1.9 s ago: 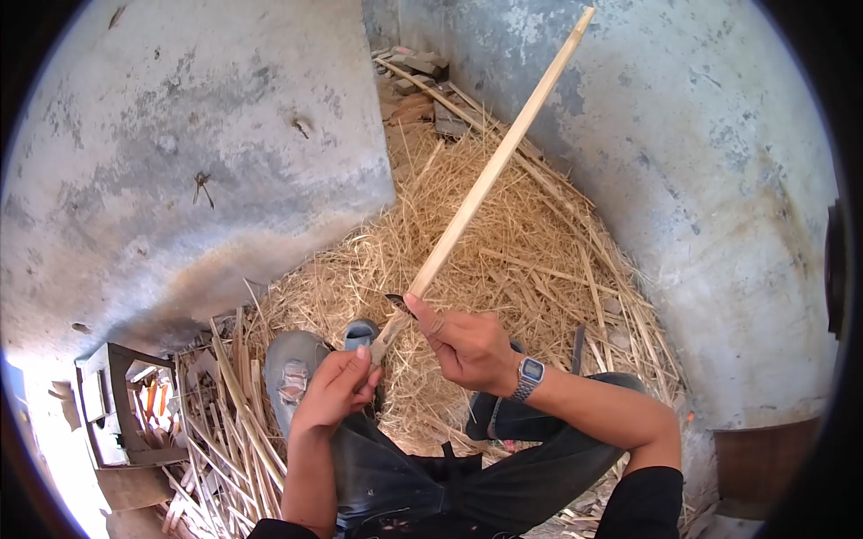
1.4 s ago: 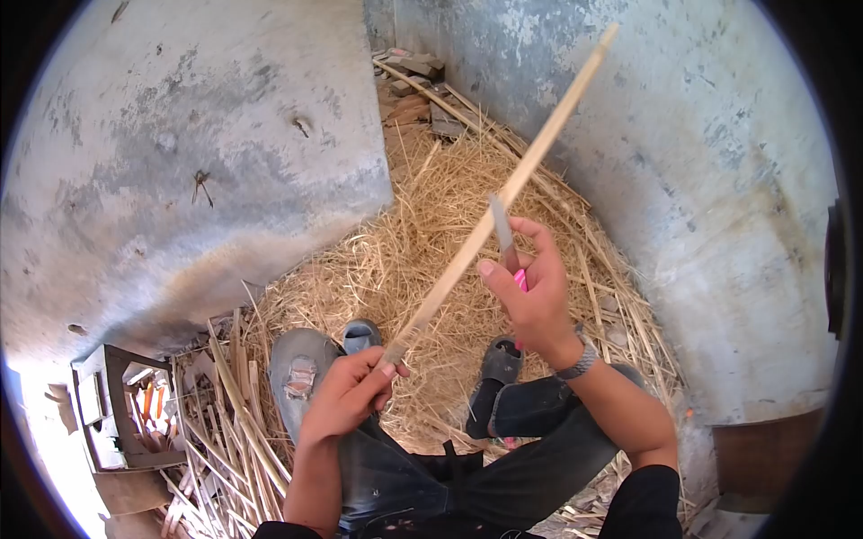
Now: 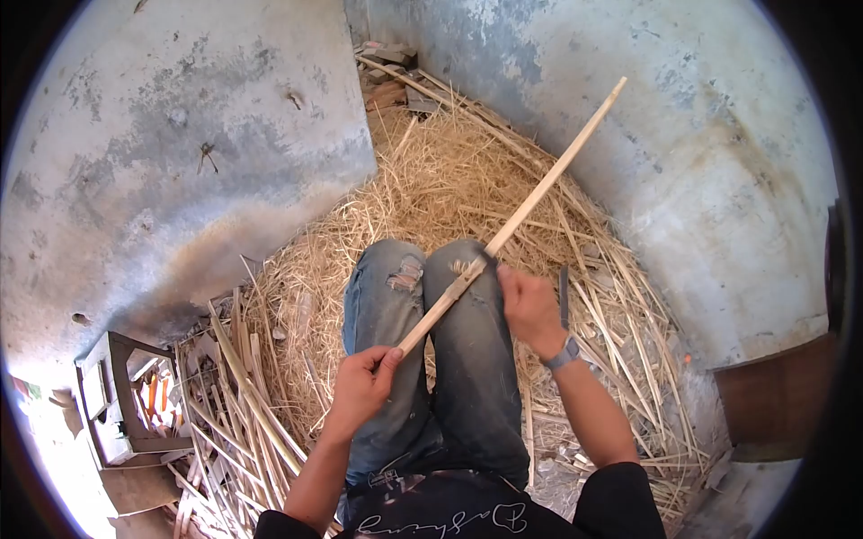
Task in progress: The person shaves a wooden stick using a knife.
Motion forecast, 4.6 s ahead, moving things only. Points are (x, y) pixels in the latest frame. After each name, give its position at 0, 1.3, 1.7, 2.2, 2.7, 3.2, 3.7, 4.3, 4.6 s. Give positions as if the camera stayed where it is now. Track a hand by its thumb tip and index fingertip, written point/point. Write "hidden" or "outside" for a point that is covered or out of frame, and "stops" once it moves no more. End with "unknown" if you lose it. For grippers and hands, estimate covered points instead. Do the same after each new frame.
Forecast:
long pale wooden stick: (510, 226) (515, 215) (503, 224) (486, 257) (482, 256) (478, 254) (490, 215) (486, 222) (479, 219)
small knife with pink handle: (496, 265) (491, 265) (531, 231) (568, 176) (534, 207) (501, 241) (451, 293) (591, 225) (526, 230)
left hand: (398, 353)/(398, 359) (407, 338)/(403, 344) (388, 328)/(395, 353) (324, 367)/(323, 382) (317, 357)/(317, 368) (325, 368)/(326, 388) (386, 330)/(398, 354) (372, 337)/(385, 365) (379, 336)/(395, 363)
right hand: (508, 264)/(509, 285) (471, 270)/(489, 277) (500, 259)/(506, 265) (575, 175)/(576, 205) (539, 210)/(540, 231) (505, 244)/(505, 267) (468, 286)/(470, 301) (570, 233)/(585, 228) (512, 242)/(523, 235)

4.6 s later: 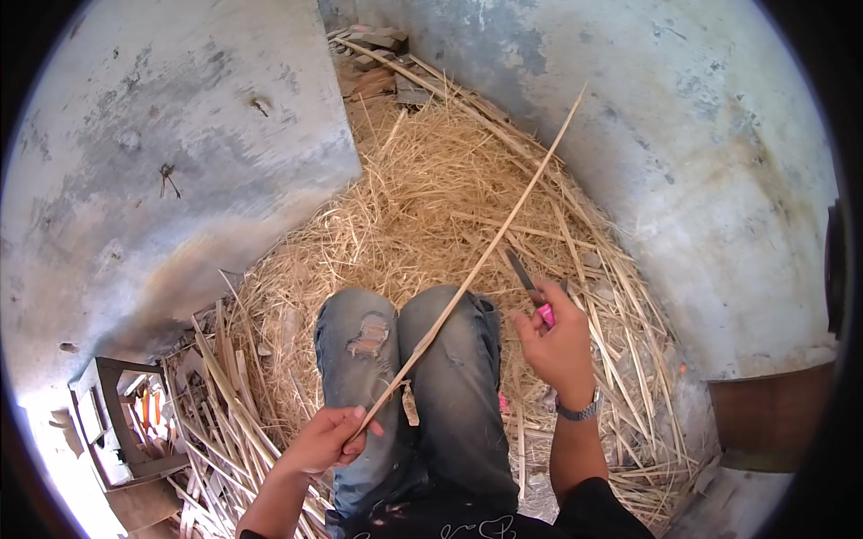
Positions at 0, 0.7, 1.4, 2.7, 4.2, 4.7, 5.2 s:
long pale wooden stick: (476, 268) (467, 248) (478, 318) (498, 280) (482, 319) stops
small knife with pink handle: (533, 291) (483, 359) (562, 242) (453, 355) (502, 301) (523, 291) (521, 288)
left hand: (362, 410)/(380, 434) (372, 403)/(391, 416) (301, 453)/(313, 462) (379, 419)/(366, 429) (313, 444)/(298, 449) stops
right hand: (515, 308)/(528, 295) (462, 356)/(464, 354) (569, 244)/(564, 269) (464, 363)/(473, 379) (524, 299)/(523, 315) (543, 289)/(539, 308) (532, 296)/(533, 313)

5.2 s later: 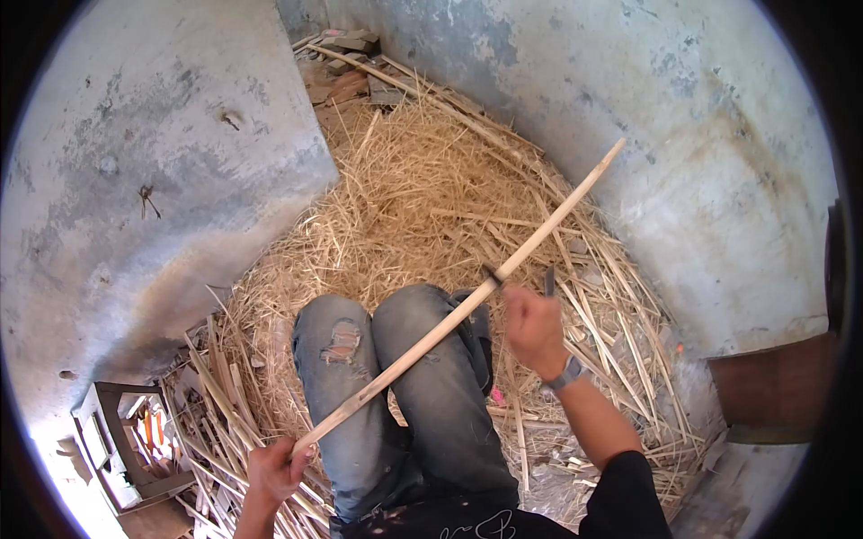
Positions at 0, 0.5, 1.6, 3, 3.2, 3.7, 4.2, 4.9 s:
long pale wooden stick: (465, 309) (466, 311) (464, 291) (467, 301) (468, 301) (472, 299) (463, 283) (462, 281)
small knife with pink handle: (498, 282) (547, 245) (441, 330) (537, 229) (560, 213) (523, 248) (465, 283) (425, 336)
left hand: (310, 451)/(291, 458) (309, 452)/(289, 458) (364, 430)/(345, 444) (314, 443)/(290, 453) (314, 441)/(293, 451) (317, 442)/(297, 453) (348, 434)/(327, 448) (368, 419)/(349, 432)
right hand: (509, 288)/(512, 306) (553, 252)/(548, 272) (451, 333)/(457, 345) (542, 235)/(532, 262) (560, 220)/(549, 240) (527, 257)/(525, 278) (474, 290)/(476, 309) (449, 324)/(453, 337)

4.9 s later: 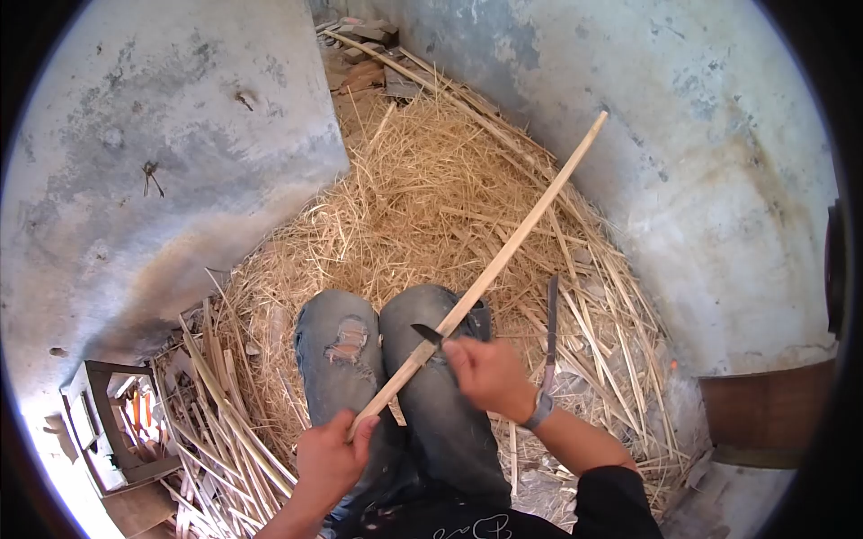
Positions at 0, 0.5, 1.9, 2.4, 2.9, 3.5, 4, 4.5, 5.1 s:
long pale wooden stick: (479, 286) (453, 323) (445, 336) (446, 332) (453, 322) (449, 320) (448, 317) (441, 313) (439, 313)
small knife with pink handle: (438, 340) (573, 226) (573, 245) (562, 237) (516, 281) (574, 217) (470, 303) (525, 249) (448, 315)
left hand: (375, 421)/(353, 433) (270, 463)/(257, 472) (244, 454)/(229, 461) (251, 459)/(238, 463) (260, 456)/(247, 462) (260, 457)/(245, 466) (263, 459)/(250, 469) (260, 462)/(247, 477) (259, 464)/(249, 479)
right hand: (465, 329)/(466, 342) (577, 231)/(573, 258) (583, 251)/(576, 287) (580, 238)/(570, 273) (520, 290)/(515, 310) (570, 227)/(559, 253) (483, 307)/(477, 315) (537, 254)/(534, 279) (462, 317)/(474, 338)

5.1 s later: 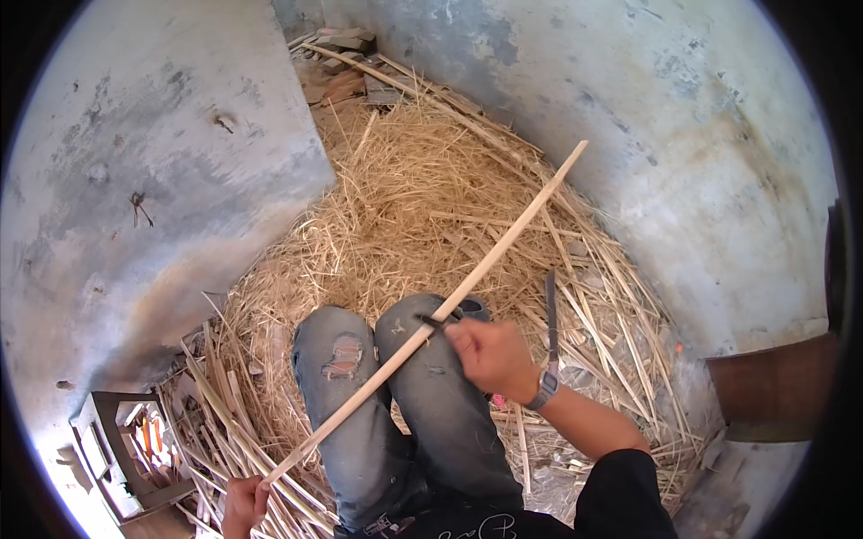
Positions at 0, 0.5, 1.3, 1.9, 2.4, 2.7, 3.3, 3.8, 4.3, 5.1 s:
long pale wooden stick: (434, 321) (430, 318) (436, 317) (425, 312) (422, 312) (428, 311) (426, 310) (431, 301) (432, 301) (437, 287)
small knife with pink handle: (440, 325) (485, 259) (514, 229) (525, 210) (496, 230) (537, 186) (498, 231) (437, 290) (456, 272) (430, 306)
left hand: (268, 483)/(260, 498) (263, 481)/(255, 498) (268, 481)/(260, 496) (263, 477)/(255, 495) (262, 473)/(255, 492) (257, 473)/(252, 489) (260, 471)/(253, 485) (265, 471)/(261, 485) (268, 467)/(262, 479) (298, 443)/(292, 461)
right hand: (454, 327)/(468, 345) (503, 254)/(508, 273) (520, 241)/(518, 257) (539, 215)/(543, 250) (508, 232)/(519, 264) (540, 197)/(538, 225) (507, 237)/(513, 271) (455, 292)/(451, 296) (471, 275)/(481, 296) (459, 294)/(458, 309)

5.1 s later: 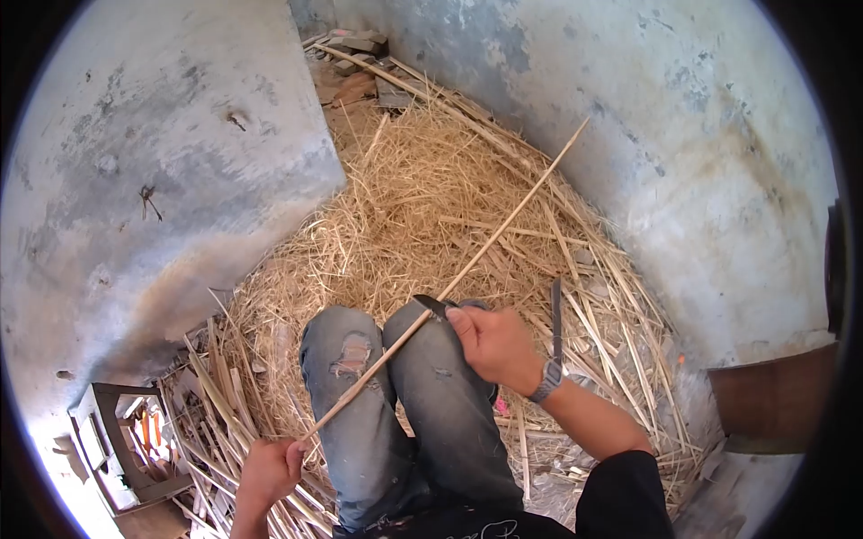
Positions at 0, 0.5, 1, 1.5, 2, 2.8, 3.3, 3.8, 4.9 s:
long pale wooden stick: (446, 291) (450, 292) (448, 296) (447, 298) (440, 284) (461, 274) (458, 269) (484, 273) (471, 296)
small knife with pink handle: (441, 310) (494, 240) (519, 217) (495, 238) (449, 284) (423, 337) (434, 316) (465, 309) (468, 306)
left hand: (302, 443)/(295, 460) (304, 445)/(294, 459) (306, 447)/(292, 461) (307, 447)/(293, 463) (314, 441)/(304, 468) (341, 425)/(332, 463) (354, 423)/(346, 463) (362, 426)/(349, 465) (368, 454)/(354, 472)
right hand: (470, 298)/(468, 313) (510, 242)/(514, 271) (519, 228)/(523, 255) (503, 250)/(495, 256) (474, 284)/(480, 306) (448, 323)/(465, 341) (445, 324)/(458, 341) (456, 328)/(469, 343) (479, 313)/(483, 330)

